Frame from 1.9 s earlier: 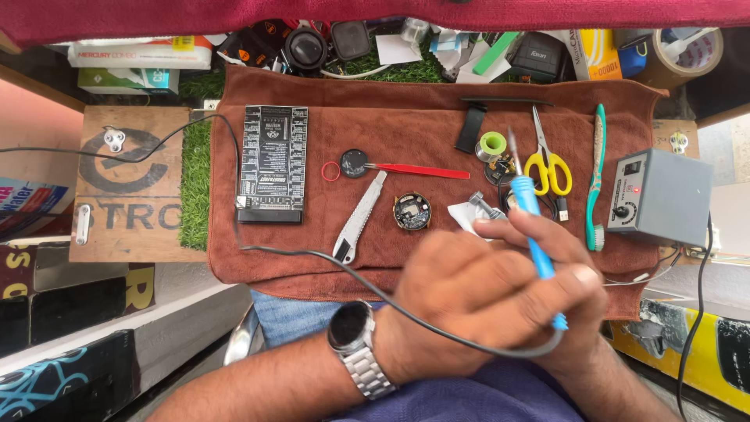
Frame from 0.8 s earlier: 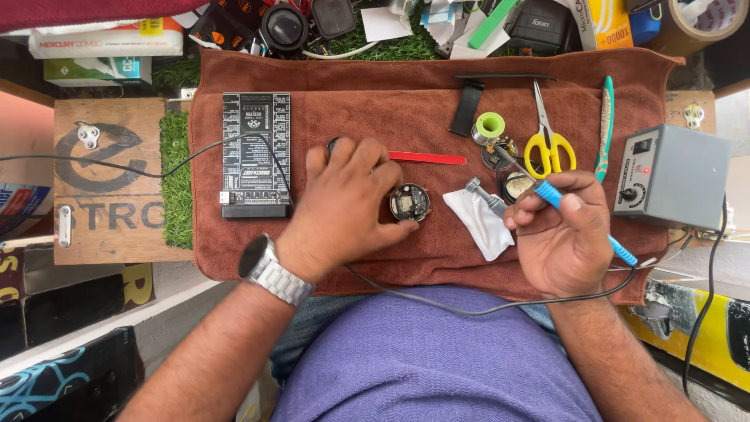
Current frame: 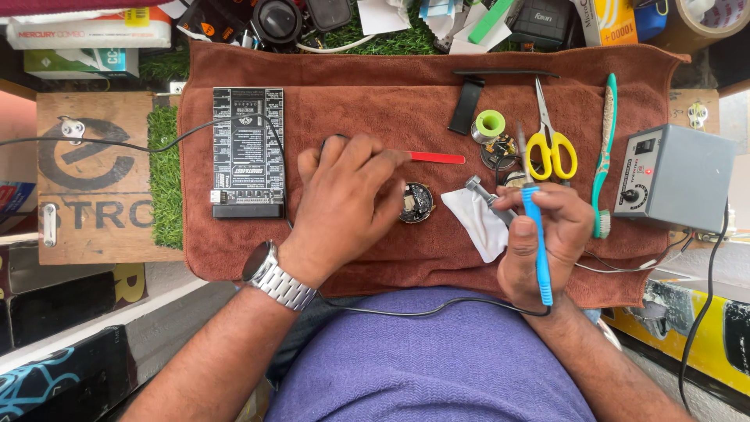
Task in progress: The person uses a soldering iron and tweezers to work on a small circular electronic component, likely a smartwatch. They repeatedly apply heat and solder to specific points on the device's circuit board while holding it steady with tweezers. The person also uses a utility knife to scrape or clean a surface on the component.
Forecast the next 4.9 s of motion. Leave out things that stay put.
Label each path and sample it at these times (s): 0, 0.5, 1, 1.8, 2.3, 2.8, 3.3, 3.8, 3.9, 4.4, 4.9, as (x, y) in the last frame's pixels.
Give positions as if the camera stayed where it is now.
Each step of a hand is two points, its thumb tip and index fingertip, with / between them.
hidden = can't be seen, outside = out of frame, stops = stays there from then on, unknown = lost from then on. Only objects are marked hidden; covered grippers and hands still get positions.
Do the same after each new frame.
blue soldering iron: (534, 213) (541, 205) (503, 216) (501, 202) (472, 209) (497, 207) (503, 213) (507, 230) stops
red tweezers: (417, 156) (346, 137) (357, 205) (361, 209) stops
left hand: (402, 193)/(406, 159) (381, 161)/(366, 134) (392, 207)/(388, 198) (396, 206)/(388, 197) stops
right hand: (519, 225)/(540, 201) (528, 212)/(543, 191) (494, 215)/(499, 200) (492, 202)/(498, 191) (458, 218)/(469, 197) (484, 203)/(488, 193) (491, 214)/(498, 201) (488, 222)/(495, 218) (490, 221)/(496, 217) (491, 218)/(496, 219) (495, 218)/(498, 219)

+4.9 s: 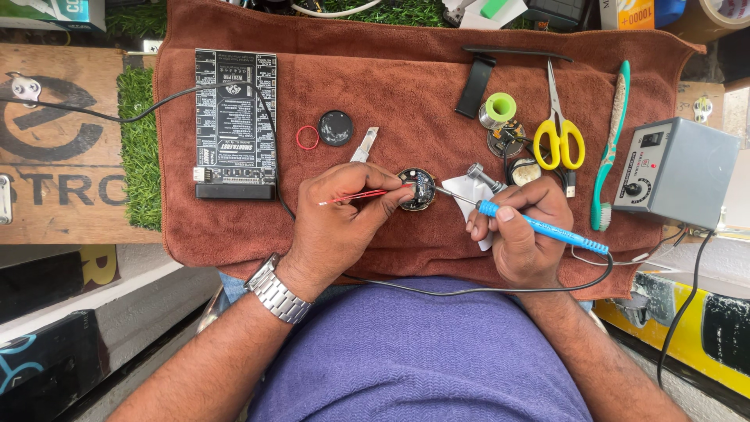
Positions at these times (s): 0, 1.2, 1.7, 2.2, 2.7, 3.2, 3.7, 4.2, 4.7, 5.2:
red tweezers: (369, 193) (376, 209) (377, 208) (378, 208) (379, 210) (377, 206) (375, 200) stops

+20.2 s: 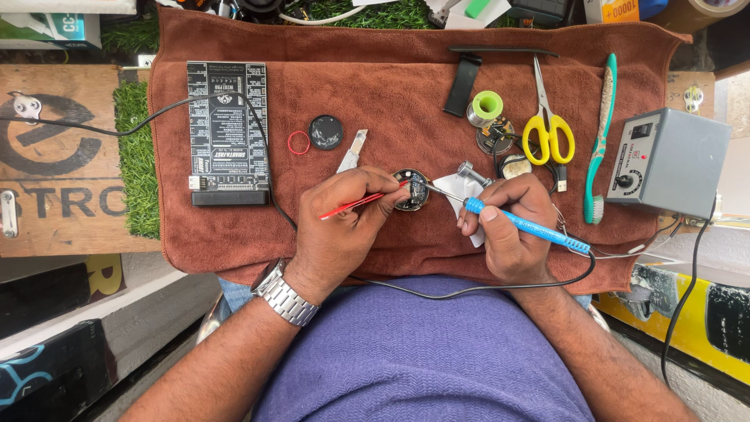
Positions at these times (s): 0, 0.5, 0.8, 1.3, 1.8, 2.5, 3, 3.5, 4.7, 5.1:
blue soldering iron: (506, 217) (505, 216) (506, 217) (505, 217) (505, 218) (506, 216) (510, 216) (513, 213) (512, 193) (514, 193)
red tweezers: (366, 199) (365, 199) (367, 201) (367, 201) (368, 201) (369, 200) (367, 200) (357, 196) (342, 181) (353, 174)
left hand: (403, 196)/(393, 188) (404, 197)/(392, 189) (405, 197)/(394, 187) (405, 198)/(396, 188) (405, 198)/(396, 188) (406, 198)/(395, 188) (405, 198)/(396, 188) (401, 191)/(387, 185) (380, 177)/(353, 143) (375, 182)/(376, 160)
right hand: (489, 209)/(492, 203) (488, 206)/(491, 203) (488, 207)/(492, 204) (486, 207)/(491, 202) (488, 208)/(492, 203) (488, 209)/(492, 203) (494, 207)/(496, 202) (500, 201)/(504, 198) (502, 189)/(515, 181) (506, 191)/(519, 183)

